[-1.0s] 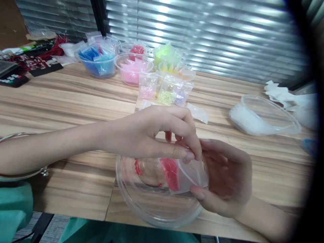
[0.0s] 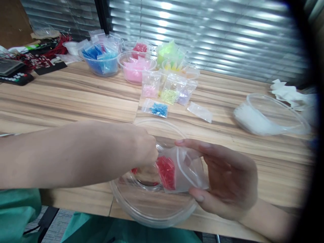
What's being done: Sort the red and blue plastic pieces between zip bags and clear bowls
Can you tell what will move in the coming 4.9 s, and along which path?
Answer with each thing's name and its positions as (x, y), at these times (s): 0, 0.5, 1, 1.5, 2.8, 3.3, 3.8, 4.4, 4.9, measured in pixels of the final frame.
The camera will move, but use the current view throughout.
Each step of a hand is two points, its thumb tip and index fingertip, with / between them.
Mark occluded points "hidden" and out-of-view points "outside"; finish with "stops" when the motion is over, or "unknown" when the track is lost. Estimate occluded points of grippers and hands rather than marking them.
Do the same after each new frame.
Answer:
small clear zip bag of red pieces: (181, 170) (185, 171) (187, 172) (189, 170) (195, 169) (193, 168) (195, 168) (182, 167) (184, 169)
bunch of small red plastic pieces: (146, 176) (147, 185) (149, 188) (155, 186) (162, 180) (162, 181) (159, 179) (157, 176) (157, 176)
right hand: (189, 190)/(208, 147) (190, 191)/(207, 148) (189, 188)/(200, 150) (189, 184)/(197, 149) (190, 185)/(200, 149) (189, 184)/(201, 149) (188, 181)/(202, 148) (186, 184)/(218, 145) (186, 191)/(226, 143)

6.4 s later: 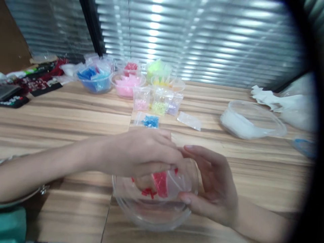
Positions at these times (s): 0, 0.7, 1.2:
small clear zip bag of red pieces: (172, 184) (177, 180) (178, 181)
left hand: (172, 165)/(183, 184) (167, 168)/(181, 179) (168, 169)/(180, 178)
right hand: (179, 194)/(191, 148) (176, 195)/(192, 146) (177, 200)/(196, 143)

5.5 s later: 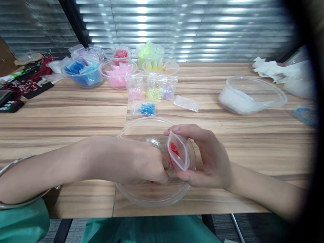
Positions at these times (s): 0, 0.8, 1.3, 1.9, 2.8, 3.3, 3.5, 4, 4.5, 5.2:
right hand: (176, 180)/(176, 135) (174, 182)/(172, 134) (175, 181)/(172, 134) (174, 180)/(172, 134) (174, 179)/(170, 133) (175, 173)/(174, 131) (174, 172)/(173, 131) (176, 171)/(173, 132) (176, 170)/(172, 130) (173, 170)/(171, 130)

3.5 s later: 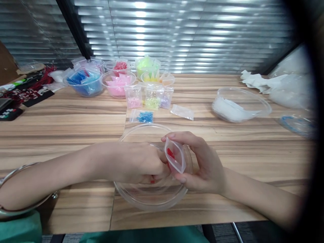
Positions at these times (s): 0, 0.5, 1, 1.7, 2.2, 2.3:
left hand: (154, 178)/(151, 183) (155, 177)/(156, 185) (156, 175)/(161, 188) (151, 182)/(152, 187) (151, 181)/(145, 186) (152, 178)/(145, 185)

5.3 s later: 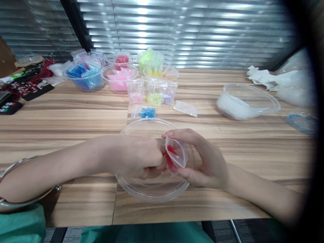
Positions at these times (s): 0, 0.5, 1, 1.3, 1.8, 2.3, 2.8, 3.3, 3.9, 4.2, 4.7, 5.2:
bunch of small red plastic pieces: hidden (151, 157) (151, 161) (147, 167) (149, 168) (155, 174) (155, 173) (152, 176) (151, 177) (152, 176) stops
left hand: (156, 169)/(156, 175) (160, 157)/(160, 160) (156, 165)/(153, 166) (140, 174)/(148, 172) (147, 172)/(149, 176) (157, 174)/(159, 183) (151, 176)/(157, 180) (153, 176)/(147, 184) (150, 176)/(146, 183) (149, 174)/(146, 182) (153, 175)/(154, 178) (155, 176)/(150, 181)

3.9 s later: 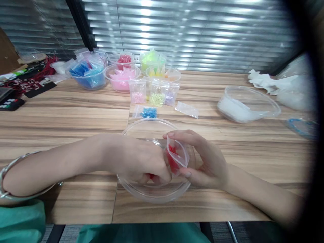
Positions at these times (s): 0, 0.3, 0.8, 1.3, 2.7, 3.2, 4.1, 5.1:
small clear zip bag of red pieces: (177, 156) (176, 157) (176, 156) (176, 157) (176, 157) (179, 155) (176, 159) (176, 166)
bunch of small red plastic pieces: (151, 177) (152, 176) (154, 175) (153, 175) (152, 176) (154, 173) (172, 138) (172, 152)
left hand: (150, 176)/(146, 183) (150, 174)/(146, 182) (154, 175)/(155, 178) (155, 176)/(150, 181) (149, 173)/(143, 179) (154, 175)/(148, 185) (170, 142)/(176, 142) (171, 154)/(181, 160)
right hand: (178, 175)/(170, 139) (178, 178)/(170, 140) (177, 178)/(169, 141) (177, 178)/(168, 141) (178, 179)/(168, 141) (180, 180)/(180, 135) (177, 182)/(183, 129) (176, 181)/(180, 130)

